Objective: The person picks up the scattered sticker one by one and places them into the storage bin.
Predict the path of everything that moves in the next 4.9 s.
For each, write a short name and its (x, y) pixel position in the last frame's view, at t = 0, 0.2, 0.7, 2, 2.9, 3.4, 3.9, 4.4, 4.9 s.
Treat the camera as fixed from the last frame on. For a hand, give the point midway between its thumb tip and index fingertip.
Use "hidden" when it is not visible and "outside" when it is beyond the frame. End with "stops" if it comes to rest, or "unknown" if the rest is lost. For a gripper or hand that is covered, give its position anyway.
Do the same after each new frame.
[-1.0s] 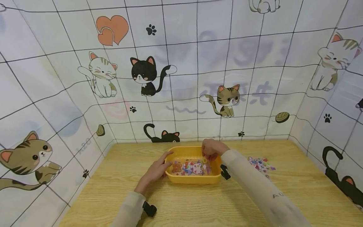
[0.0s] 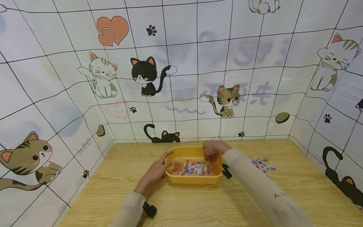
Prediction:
right hand: (208, 160) (208, 160) (206, 161) (207, 149) (249, 153) (262, 159) (262, 167) stops

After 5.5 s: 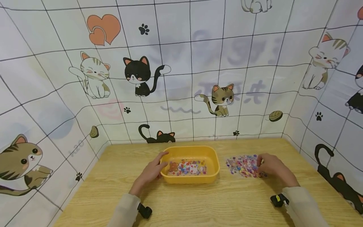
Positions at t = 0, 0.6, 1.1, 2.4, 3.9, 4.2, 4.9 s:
clear sticker sheet with pink and purple stickers: (245, 165) (246, 165) (247, 163) (251, 158) (250, 154) stops
right hand: (261, 168) (263, 166) (264, 162) (267, 156) (264, 152) stops

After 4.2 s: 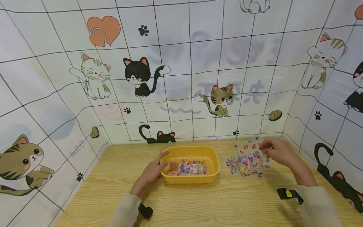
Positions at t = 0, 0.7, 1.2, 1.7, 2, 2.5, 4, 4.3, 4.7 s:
clear sticker sheet with pink and purple stickers: (250, 153) (248, 152) (246, 151) (243, 151) (241, 150) (238, 150) (219, 149) (213, 148) (206, 148)
right hand: (264, 150) (262, 150) (260, 149) (257, 149) (256, 149) (253, 148) (235, 146) (228, 145) (220, 145)

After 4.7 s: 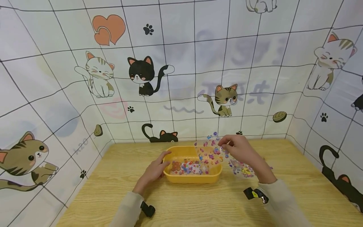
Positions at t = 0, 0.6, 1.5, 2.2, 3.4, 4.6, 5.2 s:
clear sticker sheet with pink and purple stickers: (209, 148) (203, 147) (195, 157) (190, 162) (194, 165) stops
right hand: (224, 146) (214, 144) (201, 146) (191, 149) (199, 162) (200, 165) (201, 166)

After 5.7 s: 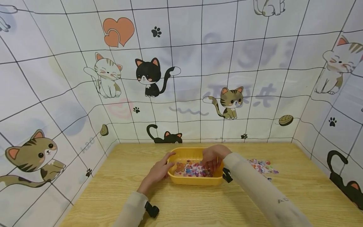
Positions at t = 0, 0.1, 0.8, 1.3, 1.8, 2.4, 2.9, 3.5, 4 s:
right hand: (206, 168) (206, 167) (212, 152) (229, 149) (248, 154) (265, 160) (269, 167) (266, 169) (265, 168)

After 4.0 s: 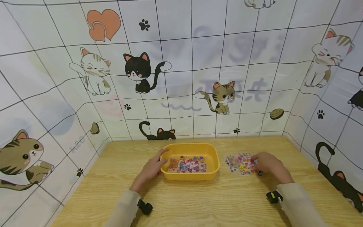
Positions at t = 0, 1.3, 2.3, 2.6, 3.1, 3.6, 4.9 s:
clear sticker sheet with yellow, orange and pink stickers: (244, 163) (246, 164) (247, 165) (248, 164) (247, 164) (247, 161) (244, 151)
right hand: (256, 162) (261, 162) (263, 162) (263, 161) (263, 160) (262, 156) (258, 145)

